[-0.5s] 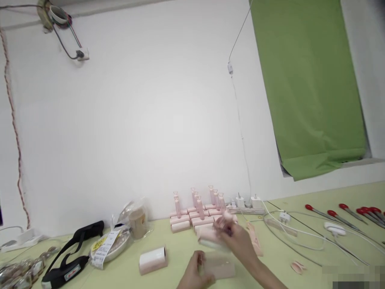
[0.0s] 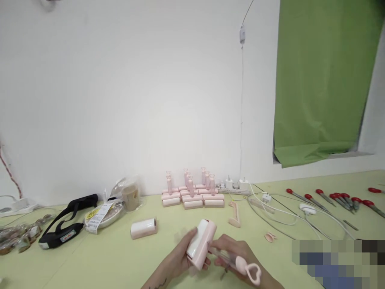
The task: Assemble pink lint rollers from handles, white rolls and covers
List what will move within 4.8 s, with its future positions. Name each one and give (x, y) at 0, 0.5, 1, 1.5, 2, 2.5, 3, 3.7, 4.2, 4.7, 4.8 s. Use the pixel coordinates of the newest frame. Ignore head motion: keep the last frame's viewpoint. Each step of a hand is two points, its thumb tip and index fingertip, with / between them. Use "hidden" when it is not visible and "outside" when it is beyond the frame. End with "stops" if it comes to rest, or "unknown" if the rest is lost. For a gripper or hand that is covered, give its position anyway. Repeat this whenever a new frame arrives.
thin metal pry tool: (225, 271) (198, 243) (226, 208) (229, 236) (225, 236) (236, 223) (239, 214) (198, 246) (204, 211) (215, 210) (218, 210)
pink roller frame: (206, 245) (173, 209) (186, 231) (215, 250) (219, 259) (234, 248) (238, 264) stops
white lint roll: (197, 239) (164, 212) (178, 231) (208, 246) (214, 246) (228, 234) (215, 207) (181, 238) (178, 228) (185, 208) (181, 205)
translucent roller cover: (195, 240) (185, 246) stops
clear handle tube: (224, 257) (190, 199) (204, 231) (232, 259) (235, 264) (249, 256) (265, 270) stops
pink heart-shaped cap: (250, 271) (207, 191) (225, 233) hidden hidden hidden (291, 285) stops
left hand: (195, 226)/(205, 236) (169, 202)/(173, 204) (187, 221)/(183, 214) (217, 242)/(212, 232) (225, 244)/(218, 237) (234, 233)/(225, 226) (226, 212)/(215, 204) (187, 240)/(183, 228) (183, 230)/(179, 216) (190, 203)/(186, 198) (186, 199)/(179, 192)
right hand: (219, 255)/(210, 242) (197, 249)/(197, 237) (226, 218)/(222, 211) (239, 247)/(227, 238) (237, 248)/(225, 230) (246, 232)/(234, 221) (240, 220)/(236, 217) (201, 250)/(194, 246) (205, 217)/(202, 217) (185, 231)/(184, 219) (184, 228)/(183, 229)

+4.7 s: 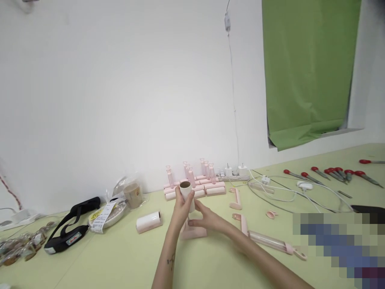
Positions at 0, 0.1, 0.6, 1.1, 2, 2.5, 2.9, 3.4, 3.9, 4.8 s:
thin metal pry tool: (217, 194) (219, 193) (230, 190) (249, 218) (227, 245) (257, 213) (248, 227) (214, 222) (210, 244) (261, 200)
pink roller frame: (244, 226) (244, 226) (244, 226) (244, 226) (208, 245) (222, 226) (252, 223) stops
white lint roll: (186, 194) (182, 191) (195, 228) (147, 226) (143, 229) stops
translucent roller cover: (194, 231) (194, 231) (197, 235) (148, 233) (145, 236) stops
clear handle tube: (267, 241) (267, 241) (267, 241) (267, 241) (221, 249) (250, 206) (239, 220) (199, 247) (214, 257) (210, 225)
pink heart-shaped cap: (296, 253) (296, 253) (296, 253) (296, 253) (263, 267) (235, 249) (219, 237) (202, 226) (228, 221) (270, 212)
left hand: (191, 190)/(187, 187) (186, 186)/(180, 181) (205, 237)/(203, 217) (149, 232)/(152, 220) (212, 234)/(215, 234) (226, 218)/(222, 222) (223, 204)/(233, 212) (203, 231)/(204, 233) (226, 268)/(219, 269) (212, 231)/(207, 221)
right hand: (190, 218)/(188, 208) (188, 216)/(187, 217) (231, 195)/(224, 195) (247, 221)/(250, 226) (224, 251)/(218, 251) (245, 208)/(247, 200) (245, 225)/(231, 213) (216, 225)/(222, 235) (214, 242)/(228, 261) (268, 205)/(265, 216)

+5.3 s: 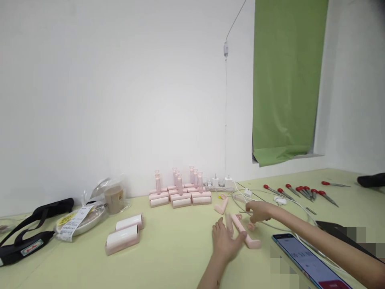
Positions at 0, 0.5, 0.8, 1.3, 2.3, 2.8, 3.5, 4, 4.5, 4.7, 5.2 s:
thin metal pry tool: hidden hidden hidden hidden hidden (156, 189) (211, 221) (210, 281) (193, 242) (193, 242) (185, 237)
pink roller frame: (159, 196) (159, 196) (159, 196) (159, 196) (159, 196) (156, 198) (190, 215) (179, 254) (182, 266) (182, 266) (186, 273)
white lint roll: (159, 201) (159, 201) (159, 201) (159, 201) (159, 201) (156, 203) (188, 222) (171, 248) (173, 261) (173, 260) (179, 262)
translucent roller cover: (159, 205) (159, 205) (159, 205) (159, 205) (159, 205) (154, 207) (186, 245) stops
clear handle tube: (158, 185) (158, 185) (158, 185) (158, 185) (158, 185) (158, 186) (209, 210) (202, 265) (198, 264) stops
pink heart-shaped cap: hidden (157, 175) (157, 175) (157, 175) (157, 175) (176, 183) (225, 204) (233, 283) hidden hidden hidden
left hand: (242, 234)/(222, 219) (244, 240)/(227, 223) (240, 238)/(228, 223) (237, 240)/(229, 225) (221, 235)/(223, 230) (193, 247)/(198, 241) (180, 247)/(172, 227) (174, 233)/(179, 238) (182, 256)/(180, 241) (181, 255)/(180, 242) (186, 254)/(184, 244)
right hand: (255, 224)/(249, 216) (242, 210)/(245, 210) (237, 205)/(239, 205) (238, 207)/(239, 206) (193, 197)/(195, 195) (155, 190)/(158, 190) (199, 213)/(201, 213) (204, 259)/(193, 246) (201, 246)/(200, 252) (201, 243)/(199, 250) (197, 244)/(187, 235)

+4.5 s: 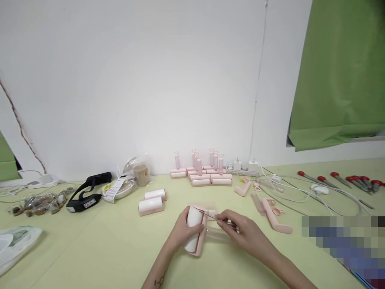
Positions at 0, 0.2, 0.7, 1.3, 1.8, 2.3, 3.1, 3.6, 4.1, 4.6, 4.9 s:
thin metal pry tool: (213, 216) (213, 216) (205, 211) (201, 211) (202, 208) (203, 206) (228, 168) (232, 172) (236, 175) (239, 190) (205, 229)
pink roller frame: (202, 233) (201, 233) (205, 239) (206, 244) (180, 249) stops
white lint roll: (193, 228) (194, 227) (198, 230) (196, 234) (171, 234) (185, 202) (199, 192) (202, 180) (206, 184) (186, 204) (151, 218)
translucent roller cover: (211, 214) (211, 214) (211, 214) (211, 214) (211, 214) (211, 214) (211, 214) (211, 214) (211, 214) (187, 212) (153, 226)
clear handle tube: (217, 234) (217, 234) (217, 233) hidden hidden (197, 244) stops
left hand: (201, 225)/(200, 214) (201, 225)/(200, 214) (205, 225)/(203, 216) (206, 222)/(201, 219) (179, 223)/(175, 222) (191, 202)/(188, 200) (200, 196)/(198, 186) (208, 181)/(200, 172) (210, 189)/(205, 177) (190, 213)/(189, 193) (151, 226)/(159, 208)
right hand: (221, 221)/(219, 225) (221, 218)/(218, 223) (217, 219)/(207, 209) (211, 219)/(203, 216) (183, 223)/(180, 223) (206, 207)/(201, 212) (223, 175)/(221, 174) (205, 198)/(202, 184) (239, 177)/(232, 174) (236, 195)/(230, 197) (206, 239)/(208, 237)

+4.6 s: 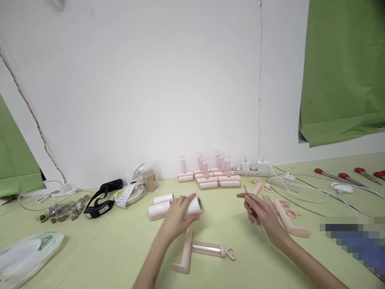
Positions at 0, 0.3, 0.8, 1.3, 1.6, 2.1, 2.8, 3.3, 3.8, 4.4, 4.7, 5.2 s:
thin metal pry tool: (246, 191) (214, 232) (219, 230) (253, 215) (264, 196) (236, 203) (233, 214) (241, 221) hidden hidden hidden hidden
pink roller frame: (186, 252) (186, 252) (206, 233) (193, 233) (227, 210) (246, 196) stops
white lint roll: (192, 207) (161, 221) (160, 216) stops
translucent roller cover: (194, 215) (162, 229) (161, 223) stops
clear handle tube: (206, 249) (207, 248) (223, 236) (239, 222) (256, 199) (223, 207) (215, 234) (221, 253) (240, 206) (269, 206) stops
pink heart-shaped cap: (229, 254) (232, 255) (251, 246) (271, 236) (283, 231) (256, 225) (225, 218) (249, 207) (269, 198) hidden hidden hidden
pink roller frame: (207, 180) (207, 180) (207, 180) (207, 180) (207, 180) (207, 180) (207, 180) (207, 180) (207, 180) (206, 180) (209, 205) (215, 221)
white lint roll: (208, 185) (208, 185) (208, 185) (208, 185) (208, 185) (208, 185) (208, 185) (208, 185) (208, 185) (207, 185) (212, 212) (206, 218)
translucent roller cover: (208, 187) (208, 187) (208, 187) (208, 187) (208, 187) (208, 187) (208, 187) (208, 187) (208, 187) (207, 188) (213, 217) hidden
clear handle with heart cap: (205, 168) (205, 168) (205, 168) (205, 168) (205, 168) (205, 168) (205, 168) (205, 168) (205, 168) (203, 167) (205, 188) (240, 215)
left hand: (198, 216)/(196, 196) (161, 229)/(167, 211) (213, 220)/(211, 227) (204, 217)/(208, 219) (233, 206)/(224, 202) (207, 194)/(227, 196) (222, 231)/(224, 228) (224, 256)/(227, 255) (243, 215)/(237, 202) (210, 205)/(211, 201) (208, 216)/(193, 200) (197, 204)/(206, 209)
right hand: (243, 197)/(238, 199) (215, 243)/(217, 240) (229, 243)/(227, 239) (246, 226)/(238, 223) (263, 204)/(254, 200) (235, 214)/(233, 210) (234, 219)/(228, 212) (241, 215)/(249, 233) (277, 216)/(270, 202) (201, 172)/(205, 173) (204, 191)/(210, 193) (229, 219)/(223, 209)

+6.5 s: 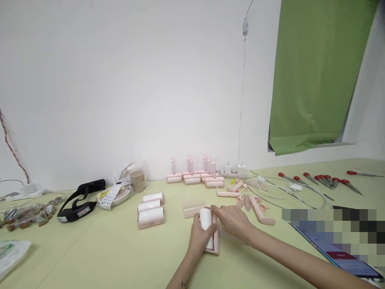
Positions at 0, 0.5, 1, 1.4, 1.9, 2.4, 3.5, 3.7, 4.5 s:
thin metal pry tool: hidden hidden (203, 208) (202, 208) (204, 177) hidden (212, 209) (219, 232) (235, 198)
pink roller frame: (215, 234) (214, 236) (211, 235) (211, 235) (211, 235) (211, 235) (211, 235) (211, 235) (204, 224)
white lint roll: (206, 226) (205, 217) (191, 211) (190, 212) (185, 201) (190, 181) (154, 228) (156, 220) (153, 221)
translucent roller cover: (192, 211) (192, 211) (192, 211) (192, 211) (192, 211) (192, 211) (157, 234) (158, 227) (153, 228)
clear handle with heart cap: hidden (240, 245) (235, 243) (235, 243) (235, 243) (235, 243) (235, 243) (235, 243) (234, 201)
left hand: (214, 224)/(206, 219) (211, 219)/(203, 211) (195, 211)/(190, 204) (194, 213)/(188, 205) (189, 202)/(182, 194) (195, 182)/(189, 176) (154, 235)/(158, 222) (164, 221)/(158, 205) (215, 216)/(207, 210)
right hand: (223, 216)/(214, 211) (221, 215)/(218, 216) (209, 209)/(205, 212) (208, 209)/(205, 215) (206, 179)/(204, 181) (196, 196)/(192, 182) (216, 214)/(218, 216) (225, 241)/(227, 234) (230, 202)/(225, 196)

